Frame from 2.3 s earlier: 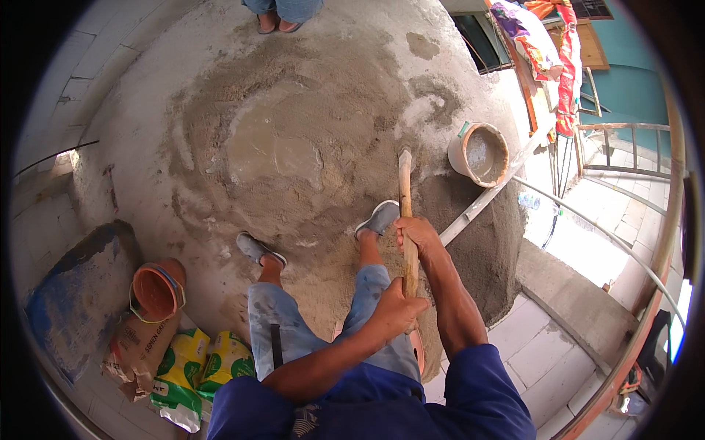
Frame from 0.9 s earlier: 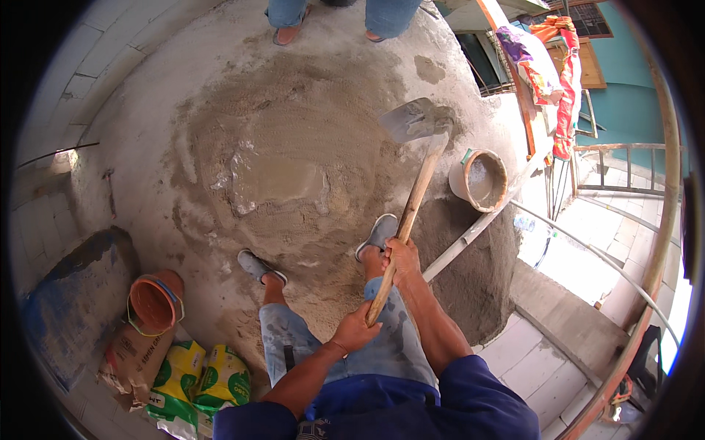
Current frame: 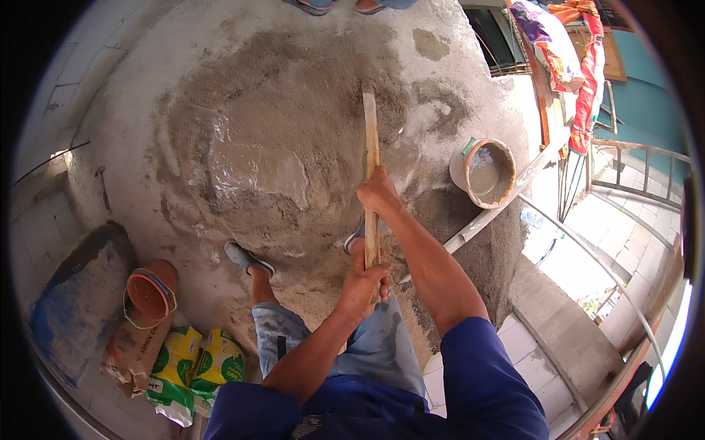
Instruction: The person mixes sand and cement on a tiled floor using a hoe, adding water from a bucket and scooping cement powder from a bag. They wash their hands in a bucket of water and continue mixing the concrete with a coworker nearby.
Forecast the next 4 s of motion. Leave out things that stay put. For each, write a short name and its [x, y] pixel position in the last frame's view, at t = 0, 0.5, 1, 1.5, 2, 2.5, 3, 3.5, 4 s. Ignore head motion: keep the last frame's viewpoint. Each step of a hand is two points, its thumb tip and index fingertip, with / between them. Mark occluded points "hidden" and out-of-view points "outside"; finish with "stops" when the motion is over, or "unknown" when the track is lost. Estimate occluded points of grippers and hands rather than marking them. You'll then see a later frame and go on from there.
wooden-handled hoe: [372, 154] [378, 249] [248, 262] [217, 197] [343, 255] [411, 163] [381, 137] [423, 173] [384, 207]
left hand: [391, 265]/[388, 252] [358, 367]/[354, 329] [255, 392]/[250, 355] [222, 317]/[217, 309] [268, 363]/[264, 353] [335, 283]/[329, 269] [353, 242]/[346, 231] [392, 284]/[387, 273] [398, 312]/[391, 303]
right hand: [368, 186]/[385, 173] [380, 190]/[384, 195] [255, 210]/[262, 212] [208, 207]/[214, 211] [317, 261]/[322, 270] [390, 164]/[391, 170] [361, 157]/[367, 160] [398, 204]/[405, 204] [375, 233]/[383, 229]

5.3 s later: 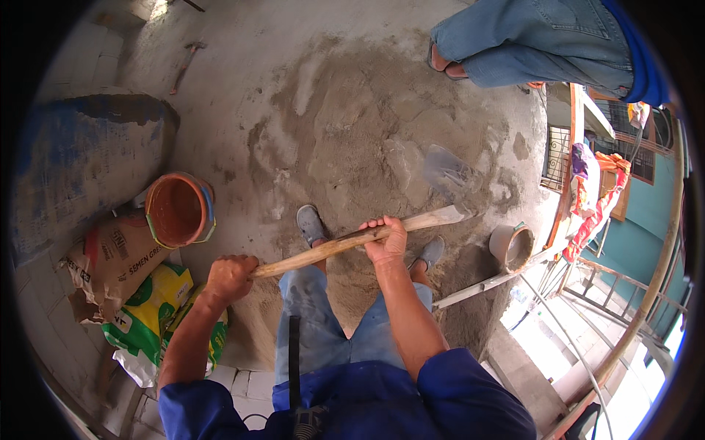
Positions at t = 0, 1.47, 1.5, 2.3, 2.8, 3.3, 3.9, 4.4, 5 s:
wooden-handled hoe: [405, 225] [438, 288] [436, 285] [386, 329] [203, 241] [85, 236] stops
metal trowel with pale handle: hidden hidden hidden hidden hidden hidden hidden [92, 332] [96, 303]
left hand: [249, 276]/[252, 270] [400, 363]/[389, 340] [388, 365]/[378, 342] [330, 406]/[327, 381] [232, 287]/[234, 270] unknown
right hand: [386, 217]/[386, 222] [418, 293]/[420, 294] [412, 294]/[414, 295] [370, 318]/[373, 329] [246, 296]/[256, 282] [371, 270]/[373, 263] [292, 303]/[296, 295] [93, 322]/[96, 316] [134, 264]/[135, 258]

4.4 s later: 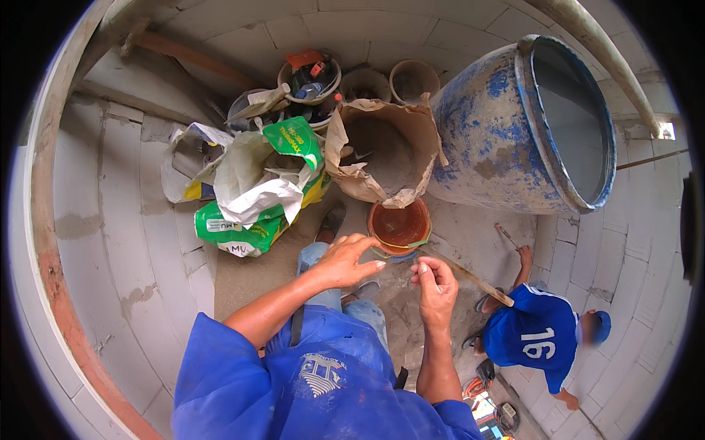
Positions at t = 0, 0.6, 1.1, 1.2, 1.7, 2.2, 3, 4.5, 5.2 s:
metal trowel with pale handle: [346, 153] [365, 150] [376, 149] [380, 143] [379, 160] [357, 169] [372, 159] [413, 162] [432, 296]
left hand: [385, 275]/[379, 253] [329, 282]/[314, 265] [327, 283]/[312, 263] [329, 281]/[314, 260] [323, 281]/[309, 258] [315, 282]/[301, 260] [320, 281]/[308, 257] [327, 273]/[318, 248] [317, 280]/[319, 246]
right hand: [423, 265]/[420, 259] [365, 169]/[364, 162] [379, 157]/[379, 163] [393, 160]/[396, 166] [380, 181]/[386, 178] [355, 180]/[365, 174] [364, 169]/[375, 167] [405, 206]/[408, 203] [401, 321]/[405, 314]

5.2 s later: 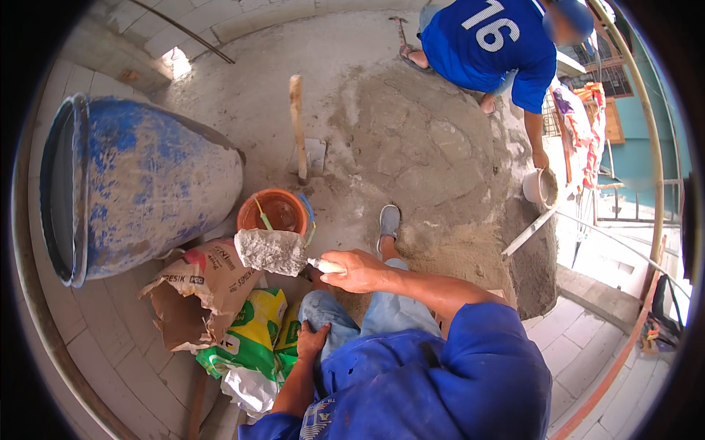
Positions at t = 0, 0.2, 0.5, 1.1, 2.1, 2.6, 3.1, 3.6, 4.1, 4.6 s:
metal trowel with pale handle: [282, 254] [358, 218] [426, 193] [462, 188] [462, 129] [442, 150] [429, 185] [194, 310] [197, 274] [229, 278]
left hand: [330, 326]/[304, 321] [336, 325]/[307, 318] [343, 318]/[311, 309] [350, 316]/[319, 306] [371, 317]/[339, 313] [372, 321]/[342, 317] [367, 308]/[337, 317] [351, 305]/[331, 315] [336, 313]/[324, 322] [334, 314]/[322, 322]
right hand: [326, 279]/[326, 264] [385, 250]/[386, 241] [427, 220]/[430, 218] [453, 200]/[453, 205] [461, 141]/[465, 145] [450, 164]/[453, 161] [450, 204]/[450, 200] [225, 299]/[202, 283] [212, 275]/[215, 270] [231, 280]/[235, 271]

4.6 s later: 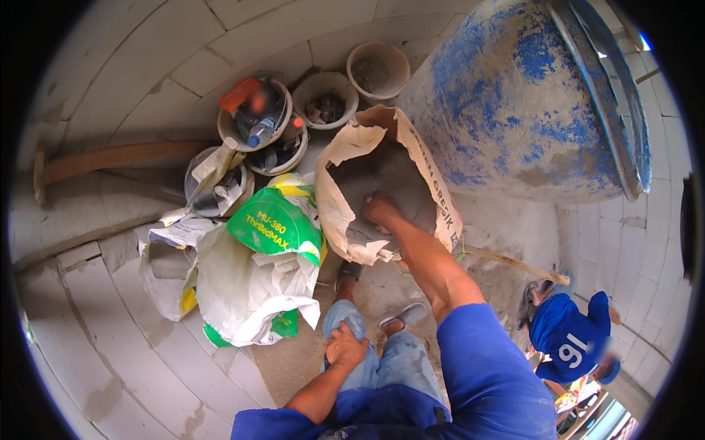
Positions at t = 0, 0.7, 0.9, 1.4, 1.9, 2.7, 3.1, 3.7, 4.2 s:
metal trowel with pale handle: [369, 199] [362, 204] [368, 205] [378, 196] [394, 207] [453, 235] [507, 309] [454, 352] [452, 370]
left hand: [370, 340]/[343, 322] [366, 342]/[339, 325] [366, 341]/[339, 322] [367, 340]/[342, 321] [368, 340]/[342, 320] [362, 336]/[338, 313] [359, 332]/[339, 302] [360, 344]/[351, 311] [369, 350]/[365, 316]
right hand: [373, 207]/[378, 205] [357, 210]/[362, 204] [362, 214]/[370, 205] [403, 232]/[405, 222] [419, 249]/[420, 237] [468, 294]/[461, 276] [493, 352]/[494, 335] [442, 361]/[439, 360] [445, 372]/[439, 372]

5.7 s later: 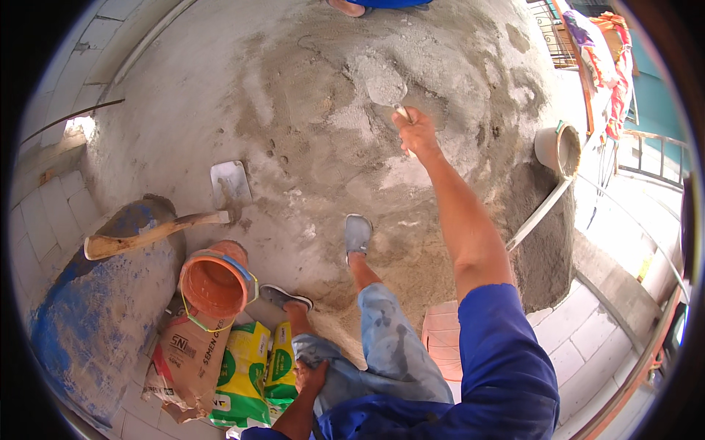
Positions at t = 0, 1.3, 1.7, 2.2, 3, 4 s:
metal trowel with pale handle: [389, 90] [437, 174] [243, 332] [188, 353] [195, 357] hidden
left hand: [327, 364]/[295, 360] [319, 363]/[293, 362] [301, 370]/[290, 365] [278, 379]/[280, 370] [272, 378]/[276, 373] outside/[229, 431]
right hand: [395, 116]/[400, 116] [431, 240]/[439, 216] [261, 421]/[244, 399] [189, 428]/[183, 404] [315, 308]/[321, 295] [332, 405]/[325, 389]

